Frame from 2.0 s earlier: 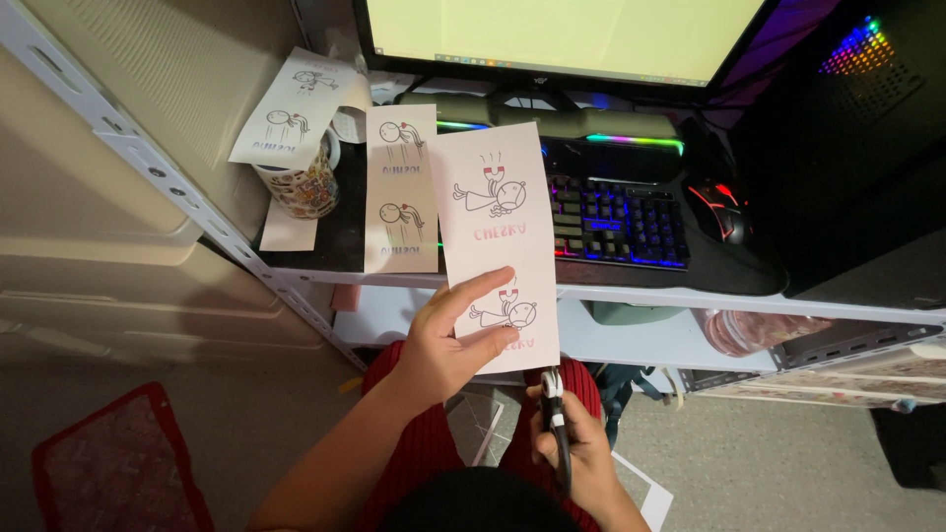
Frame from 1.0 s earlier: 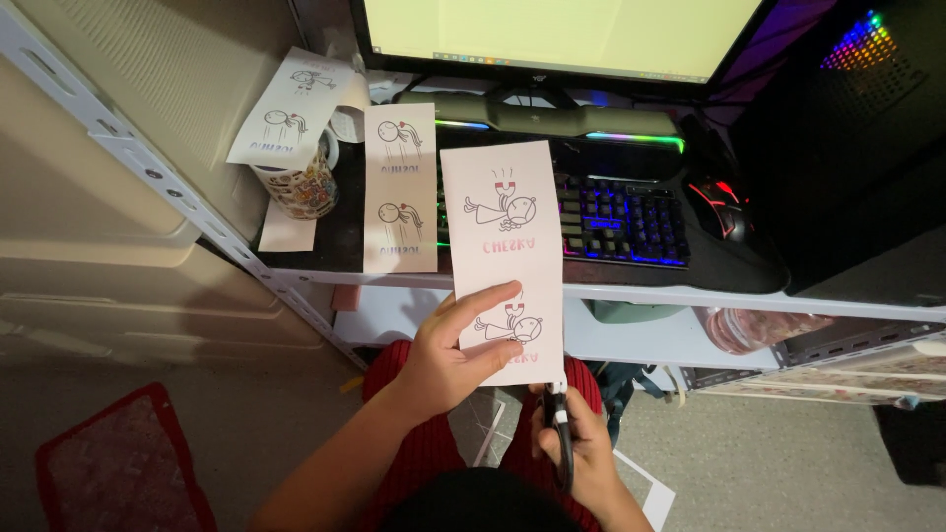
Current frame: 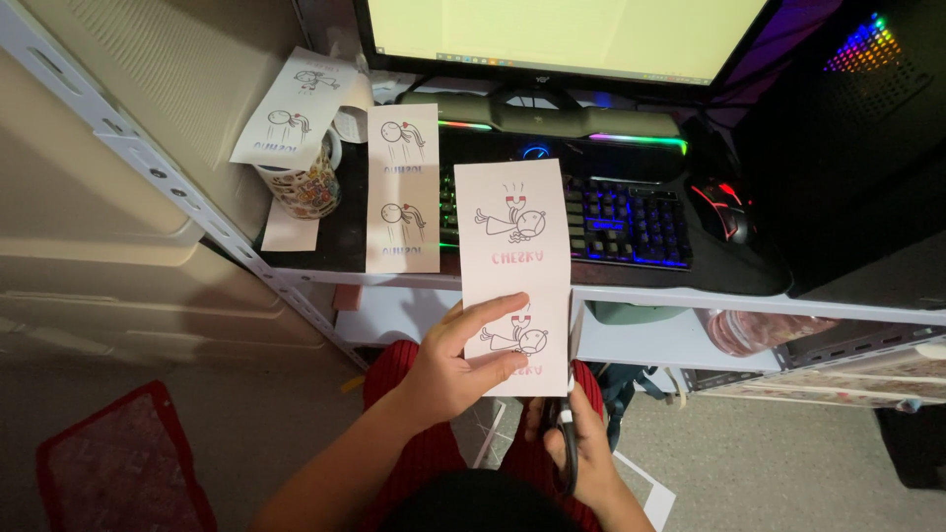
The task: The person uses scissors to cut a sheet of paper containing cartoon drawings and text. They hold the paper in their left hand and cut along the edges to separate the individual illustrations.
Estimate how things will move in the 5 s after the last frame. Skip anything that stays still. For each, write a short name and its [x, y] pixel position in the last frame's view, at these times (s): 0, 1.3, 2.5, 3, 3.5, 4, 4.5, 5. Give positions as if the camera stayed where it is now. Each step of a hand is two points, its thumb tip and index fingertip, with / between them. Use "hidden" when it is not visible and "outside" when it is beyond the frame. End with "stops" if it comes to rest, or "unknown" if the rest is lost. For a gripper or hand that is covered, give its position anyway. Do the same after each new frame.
paper strip with cartoon girls and pink CHERRY text: [514, 278] [392, 206] [376, 197] [374, 198] [385, 197] [393, 204] [394, 211] [397, 216]
black and white scissors: [566, 408] [550, 327] [555, 305] [553, 307] [525, 292] [468, 280] [478, 276] [479, 279]
left hand: [521, 359]/[519, 302] [388, 244]/[376, 190] [361, 209]/[372, 179] [359, 210]/[370, 177] [363, 220]/[364, 165] [391, 228]/[355, 163] [372, 219]/[366, 187] [368, 219]/[374, 196]
right hand: [553, 436]/[536, 374] [512, 358]/[527, 329] [522, 333]/[533, 312] [520, 333]/[533, 313] [485, 326]/[499, 297] [431, 314]/[448, 290] [436, 305]/[455, 283] [441, 310]/[458, 289]

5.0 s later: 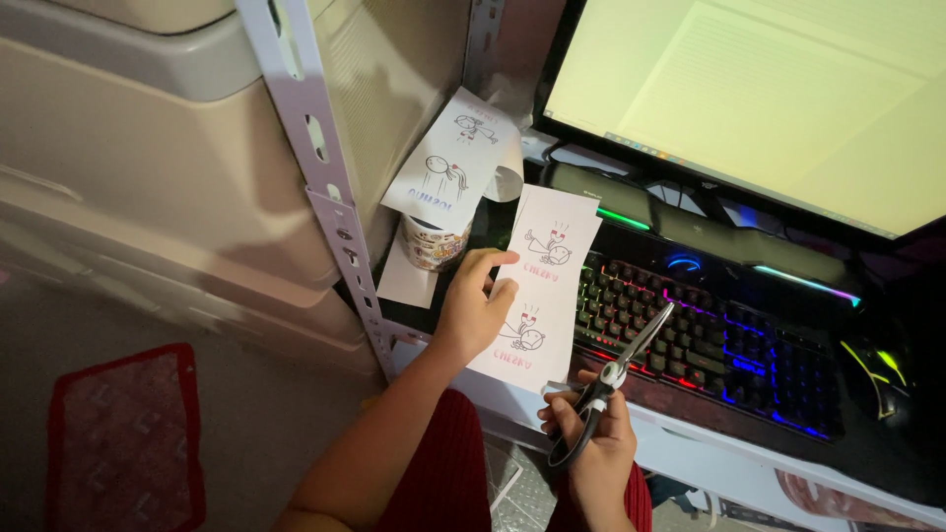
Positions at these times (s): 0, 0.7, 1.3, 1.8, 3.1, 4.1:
paper strip with cartoon girls and pink CHERRY text: [538, 288] [537, 289] [541, 293] [559, 481] [640, 454] [624, 452]
black and white scissors: [609, 380] [617, 387] [648, 402] [740, 477] outside outside
left hand: [507, 283]/[517, 259] [506, 283]/[514, 258] [515, 291]/[532, 264] [554, 463]/[597, 446] [703, 516]/[701, 510] [694, 517]/[695, 480]
right hand: [559, 402]/[579, 381] [567, 409]/[588, 387] [596, 424]/[616, 398] [671, 501]/[705, 457] outside outside

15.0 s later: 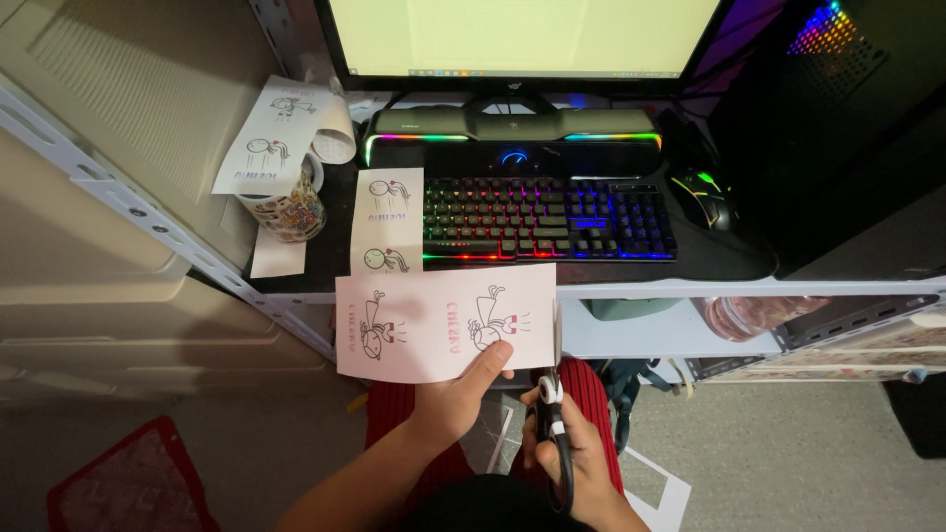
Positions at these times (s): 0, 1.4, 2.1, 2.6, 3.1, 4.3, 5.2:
paper strip with cartoon girls and pink CHERRY text: [446, 322] [457, 333] [457, 335] [456, 336] [565, 381] [385, 335] [384, 336]
black and white scissors: [551, 395] [558, 394] [557, 394] [577, 368] [656, 319] [521, 302] [493, 297]
left hand: [506, 349]/[505, 328] [511, 359]/[515, 350] [511, 361]/[515, 351] [510, 363]/[511, 337] [503, 427]/[524, 399] [360, 348]/[361, 310] [367, 354]/[366, 320]
right hand: [544, 444]/[523, 401] [546, 436]/[529, 384] [546, 433]/[528, 388] [555, 410]/[547, 374] [602, 365]/[589, 326] [485, 345]/[496, 314] [465, 339]/[473, 310]

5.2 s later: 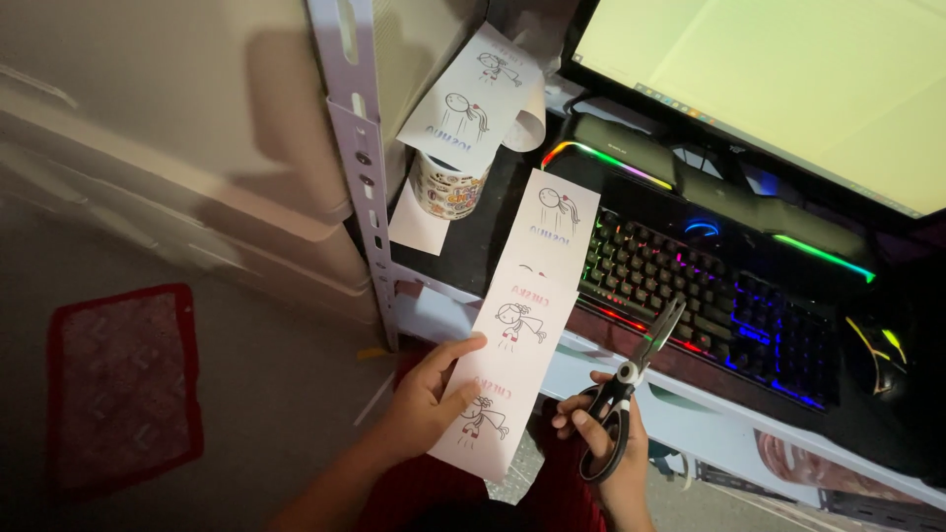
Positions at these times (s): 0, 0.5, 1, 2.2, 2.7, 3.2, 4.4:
paper strip with cartoon girls and pink CHERRY text: [500, 372] [516, 428] [569, 505] [602, 415] [607, 412] [612, 409] [617, 452]
black and white scissors: [627, 380] [677, 378] [785, 464] outside outside outside outside
left hand: [476, 386]/[483, 343] [479, 431]/[516, 402] [561, 524]/[601, 436] [668, 474]/[668, 411] unknown
right hand: [579, 411]/[593, 379] [615, 404]/[639, 369] [691, 471]/[729, 428] outside/[644, 528] unknown

